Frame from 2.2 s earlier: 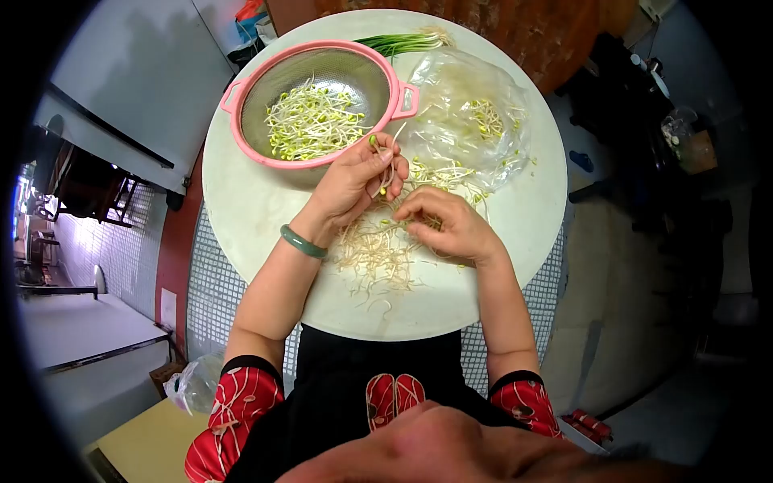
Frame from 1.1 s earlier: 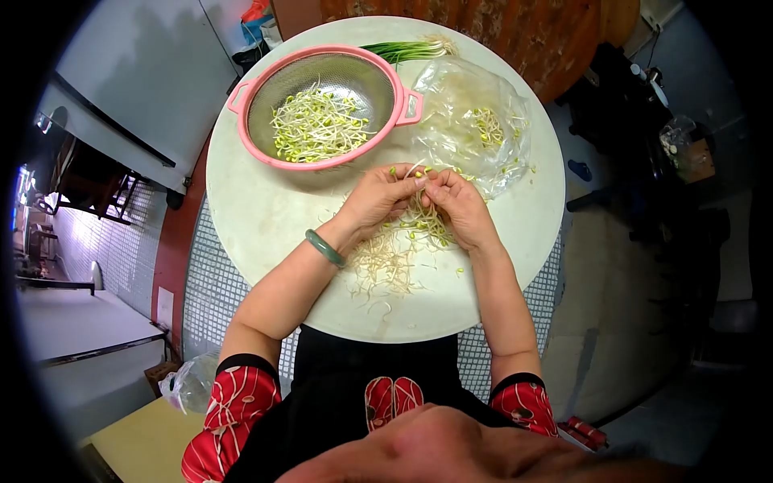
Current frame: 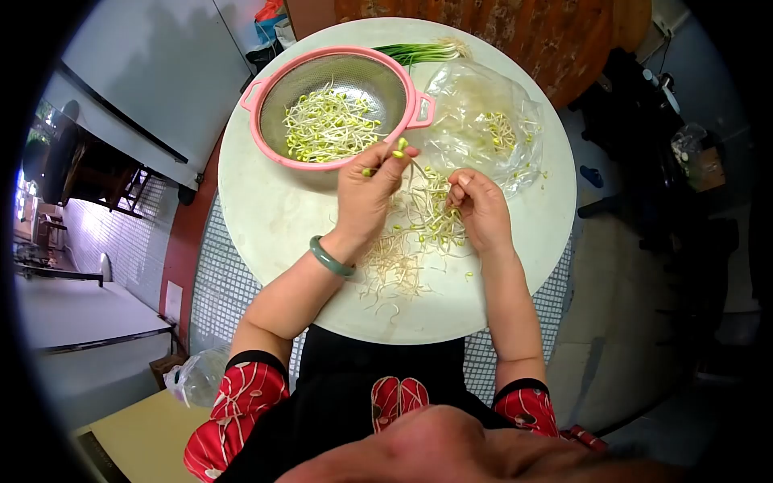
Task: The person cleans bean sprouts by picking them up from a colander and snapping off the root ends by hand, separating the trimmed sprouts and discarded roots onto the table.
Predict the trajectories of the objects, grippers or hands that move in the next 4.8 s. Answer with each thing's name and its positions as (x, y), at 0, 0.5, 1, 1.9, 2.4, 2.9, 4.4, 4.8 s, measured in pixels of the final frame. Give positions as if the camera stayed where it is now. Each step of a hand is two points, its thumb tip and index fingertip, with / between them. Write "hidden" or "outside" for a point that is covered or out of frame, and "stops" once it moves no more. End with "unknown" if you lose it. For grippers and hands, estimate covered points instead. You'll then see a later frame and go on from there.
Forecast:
left hand: (402, 157)/(413, 150) (338, 134)/(350, 109) (447, 211)/(449, 194) (430, 200)/(432, 197) (437, 199)/(439, 190) (430, 194)/(434, 193) (428, 196)/(430, 189) (427, 195)/(432, 187)
right hand: (456, 182)/(444, 187) (443, 231)/(441, 214) (460, 198)/(461, 191) (481, 168)/(480, 174) (458, 180)/(457, 175) (476, 174)/(472, 171) (454, 187)/(453, 194) (452, 188)/(457, 190)

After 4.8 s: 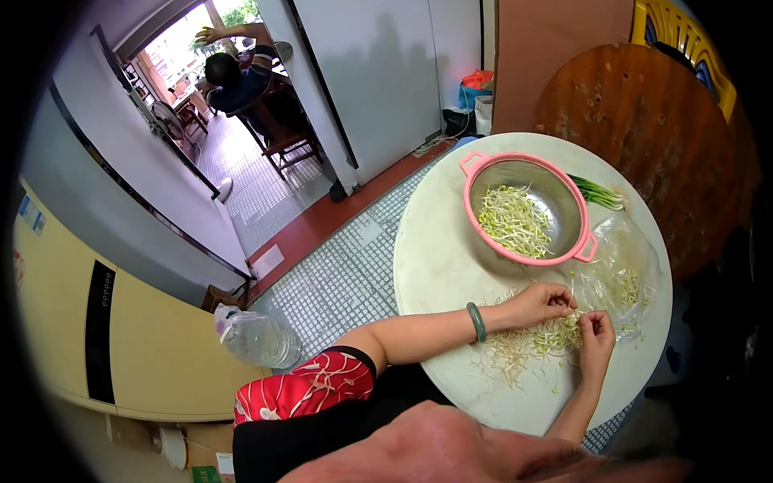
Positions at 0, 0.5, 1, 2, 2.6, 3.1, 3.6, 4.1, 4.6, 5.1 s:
left hand: (566, 313)/(571, 309) (568, 311)/(571, 310) (567, 311)/(568, 309) (565, 297)/(567, 302) (567, 309)/(571, 309) (567, 297)/(568, 299) (567, 291)/(569, 293) (509, 325)/(533, 322) (547, 307)/(552, 305) (550, 322)/(556, 320)
right hand: (582, 317)/(584, 320) (582, 317)/(584, 325) (580, 317)/(581, 324) (587, 315)/(583, 318) (573, 317)/(570, 319) (575, 321)/(572, 318) (593, 313)/(589, 312) (598, 313)/(592, 310) (582, 315)/(574, 313) (588, 309)/(580, 305)

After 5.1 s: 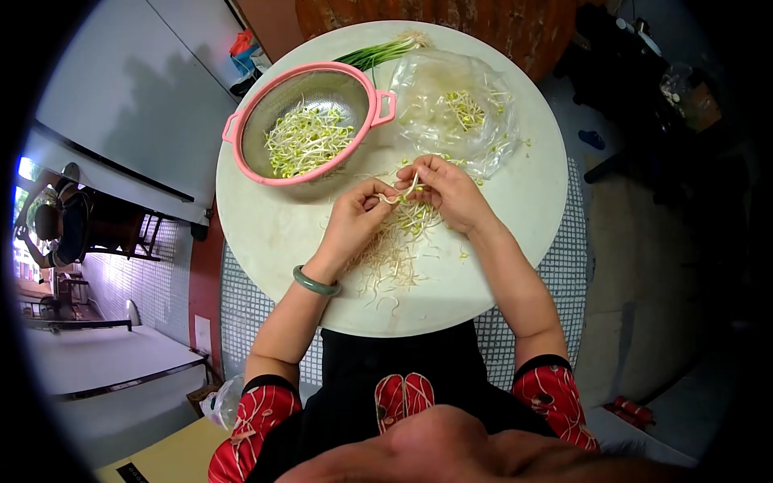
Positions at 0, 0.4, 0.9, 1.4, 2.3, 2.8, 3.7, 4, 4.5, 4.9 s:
small bunch of bean sprouts: (413, 186) (403, 201) (420, 184) (410, 206) (415, 209) (431, 191) hidden hidden hidden (428, 187)
left hand: (390, 205)/(395, 199) (386, 193)/(390, 191) (375, 189)/(377, 189) (373, 186)/(375, 186) (373, 186)/(375, 187) (354, 224)/(351, 205) (385, 231)/(392, 224) (383, 217)/(385, 213) (390, 193)/(394, 205) (390, 188)/(393, 197)
right hand: (420, 163)/(408, 166) (405, 187)/(399, 189) (421, 164)/(415, 165) (403, 188)/(398, 196) (404, 189)/(399, 199) (431, 154)/(435, 177) (422, 169)/(423, 184) (410, 181)/(410, 190) (397, 195)/(395, 193) (427, 163)/(420, 170)

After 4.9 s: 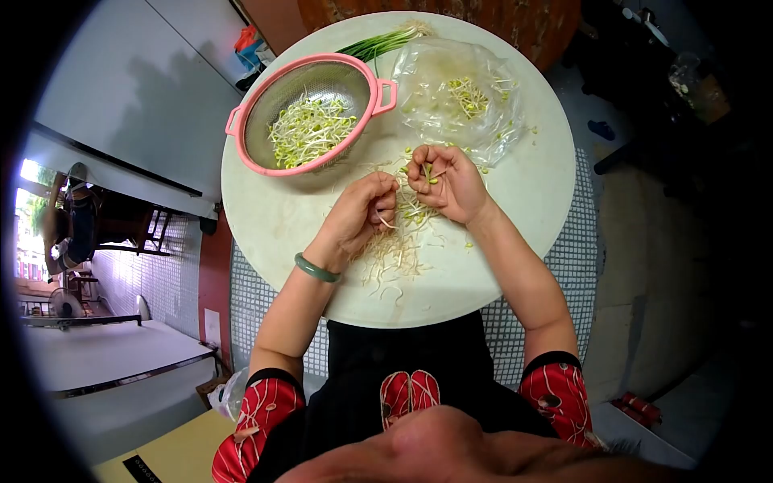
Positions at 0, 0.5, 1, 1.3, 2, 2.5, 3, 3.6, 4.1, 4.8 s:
small bunch of bean sprouts: (430, 174) (429, 185) (438, 162) (441, 161) (472, 160) (465, 169) (430, 165) (429, 168) (417, 174) (429, 156)
left hand: (391, 176)/(395, 185) (394, 182)/(404, 189) (388, 186)/(404, 195) (384, 185)/(397, 196) (409, 214)/(406, 202) (390, 158)/(391, 160) (397, 152)/(400, 152) (395, 153)/(400, 156) (402, 156)/(401, 156) (388, 149)/(390, 149)
right hand: (428, 150)/(421, 157) (411, 156)/(411, 163) (427, 145)/(424, 148) (425, 152)/(424, 151) (469, 127)/(462, 136) (458, 133)/(451, 142) (408, 170)/(412, 168) (430, 147)/(425, 151) (416, 158)/(415, 167) (432, 144)/(430, 147)

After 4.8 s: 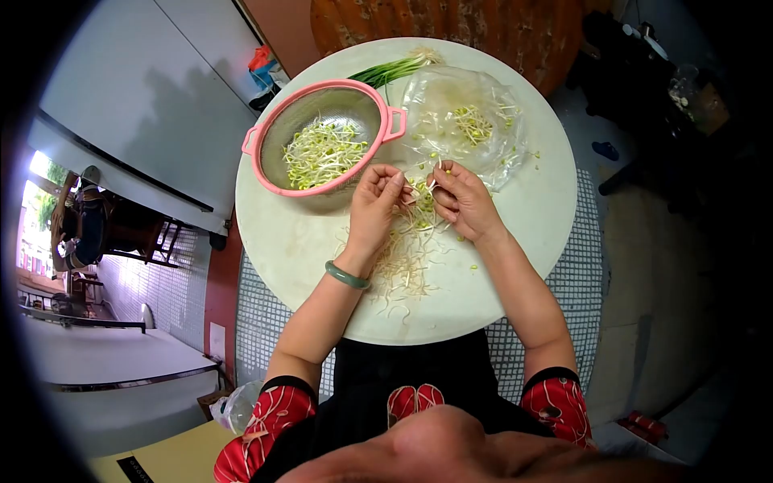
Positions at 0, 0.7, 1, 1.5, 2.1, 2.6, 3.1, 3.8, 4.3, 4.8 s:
left hand: (398, 175)/(400, 174) (416, 197)/(409, 194) (415, 197)/(407, 195) (403, 183)/(401, 181) (417, 191)/(415, 188) (408, 185)/(420, 180) (415, 186)/(422, 190) (408, 190)/(417, 189) (430, 201)/(435, 203) (428, 201)/(431, 205)
right hand: (438, 170)/(437, 173) (428, 193)/(432, 184) (426, 200)/(427, 190) (438, 172)/(434, 174) (424, 178)/(421, 185) (449, 159)/(441, 168) (431, 174)/(426, 179) (448, 161)/(441, 166) (450, 159)/(443, 168) (454, 155)/(447, 165)

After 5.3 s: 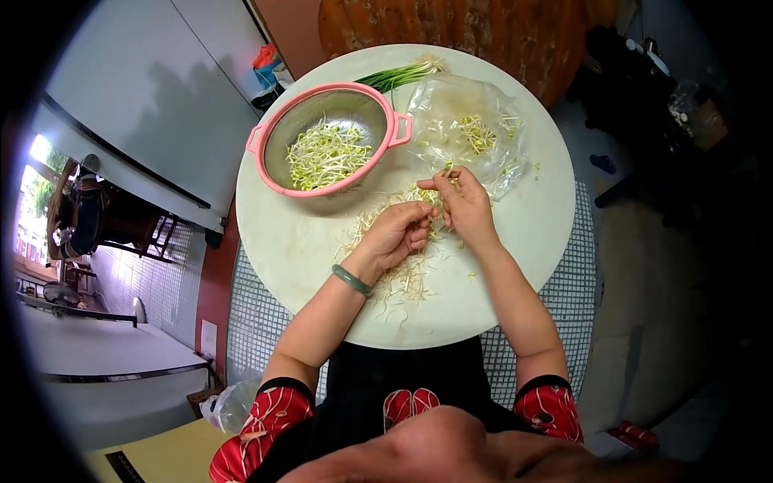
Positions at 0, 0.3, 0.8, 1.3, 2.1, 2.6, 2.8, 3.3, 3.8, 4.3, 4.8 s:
left hand: (426, 207)/(432, 214) (415, 203)/(418, 207) (406, 195)/(414, 202) (390, 186)/(402, 185) (411, 195)/(416, 198) (408, 196)/(413, 201) (394, 183)/(413, 185) (379, 177)/(408, 173) (400, 189)/(416, 181) (419, 202)/(431, 203) (447, 259)/(447, 252)
right hand: (440, 177)/(437, 180) (444, 186)/(446, 184) (322, 143)/(326, 115) (412, 193)/(410, 196) (443, 179)/(441, 181) (440, 187)/(440, 189) (434, 150)/(432, 150) (399, 205)/(396, 196) (412, 211)/(415, 201) (415, 189)/(422, 190) (413, 180)/(416, 175)

